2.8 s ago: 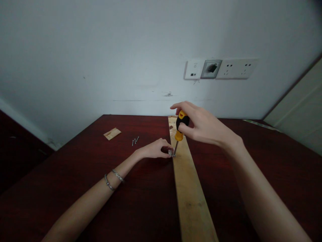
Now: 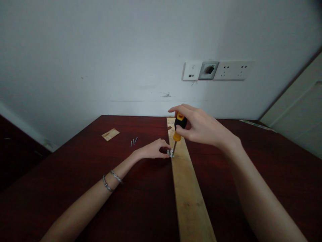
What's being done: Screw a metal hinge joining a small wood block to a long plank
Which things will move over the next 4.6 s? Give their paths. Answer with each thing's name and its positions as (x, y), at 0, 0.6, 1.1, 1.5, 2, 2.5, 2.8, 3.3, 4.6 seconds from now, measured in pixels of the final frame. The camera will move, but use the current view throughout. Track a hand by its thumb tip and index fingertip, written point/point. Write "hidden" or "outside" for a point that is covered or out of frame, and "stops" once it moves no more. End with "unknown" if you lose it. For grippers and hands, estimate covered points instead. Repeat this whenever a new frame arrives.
right hand: (177, 126)/(169, 113) (174, 126)/(171, 113) (174, 124)/(171, 117) (175, 124)/(171, 118) (175, 124)/(172, 119) (179, 126)/(171, 117) (175, 125)/(172, 120) (173, 123)/(176, 117) (176, 124)/(174, 120)

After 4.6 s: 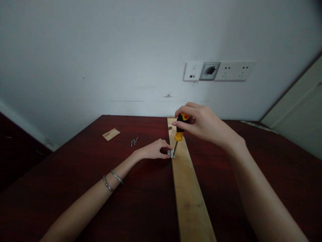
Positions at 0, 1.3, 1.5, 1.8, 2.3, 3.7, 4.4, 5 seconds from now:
yellow and black screwdriver: hidden hidden hidden hidden hidden (191, 119) (194, 125) (185, 145)
small metal hinge: (171, 154) (171, 154) (171, 154) (171, 154) (171, 153) (170, 153) (172, 150) (168, 144)
silver screw: (174, 157) (173, 157) (173, 157) (173, 157) (173, 155) hidden (171, 155) (167, 148)
left hand: (170, 158)/(173, 152) (171, 159)/(174, 154) (173, 159)/(174, 155) (173, 159)/(173, 156) (173, 159)/(173, 155) (174, 157)/(174, 157) (173, 151)/(172, 151) (168, 144)/(167, 144)
right hand: (177, 124)/(175, 120) (179, 126)/(170, 114) (176, 126)/(174, 118) (180, 124)/(172, 114) (183, 121)/(175, 107) (197, 107)/(194, 92) (194, 108)/(192, 98) (175, 130)/(176, 132)

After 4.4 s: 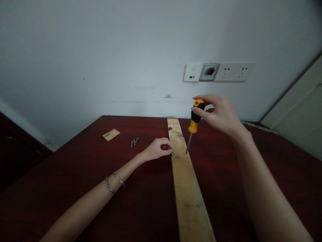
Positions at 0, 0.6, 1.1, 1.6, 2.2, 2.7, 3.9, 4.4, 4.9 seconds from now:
yellow and black screwdriver: (193, 126) (185, 146) (182, 148) (181, 151) stops
small metal hinge: (172, 151) (168, 145) (167, 145) (165, 144) (166, 141) (166, 141) (168, 134) stops
silver screw: (171, 155) (167, 149) (166, 149) (164, 146) (165, 145) (165, 144) hidden hidden hidden
left hand: (173, 151)/(172, 151) (168, 144)/(167, 145) (167, 146)/(166, 146) (166, 144)/(165, 145) (165, 142)/(165, 143) (166, 141)/(167, 140) (167, 136)/(168, 132) (167, 135)/(167, 132) (167, 133)/(167, 132)
right hand: (193, 109)/(192, 99) (175, 130)/(176, 133) (173, 137)/(176, 136) (177, 131)/(179, 133) (169, 144)/(168, 144) (167, 143)/(167, 145) (168, 136)/(167, 139) (168, 135)/(167, 137) (166, 136)/(165, 137)

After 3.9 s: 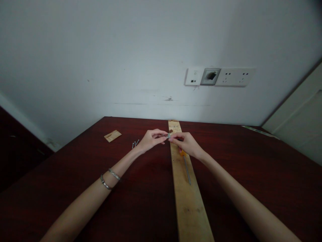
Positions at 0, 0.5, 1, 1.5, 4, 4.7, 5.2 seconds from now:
small metal hinge: (169, 136) (169, 135) (167, 136) (168, 136) (164, 147) (168, 142) (118, 145)
right hand: (169, 139)/(168, 142) (169, 137)/(168, 140) (167, 139)/(166, 140) (169, 137)/(167, 140) (163, 144)/(167, 150) (170, 136)/(172, 144) (180, 136)/(179, 132)

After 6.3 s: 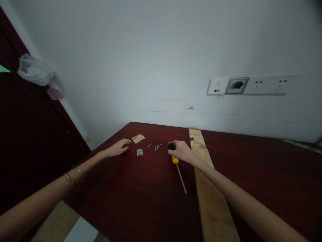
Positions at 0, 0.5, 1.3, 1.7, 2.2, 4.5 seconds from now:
yellow and black screwdriver: (175, 160) (151, 163) (153, 162) stops
long wooden plank: (208, 184) (208, 184) (208, 184) (212, 188) (213, 175) hidden
left hand: (129, 147)/(132, 144) (123, 148)/(126, 145) (171, 133)/(182, 130) (194, 141)/(208, 145) (188, 137)/(199, 136) unknown
right hand: (170, 151)/(172, 149) (148, 156)/(151, 152) (209, 194)/(219, 174) (204, 223)/(227, 201) (225, 223)/(231, 193) (152, 149)/(158, 152)

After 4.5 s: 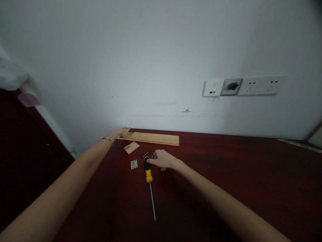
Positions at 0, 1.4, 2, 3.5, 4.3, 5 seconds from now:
yellow and black screwdriver: (149, 176) (110, 182) stops
right hand: (148, 161)/(155, 163) (136, 158)/(141, 147) (211, 157)/(211, 152) (214, 159)/(211, 154) stops

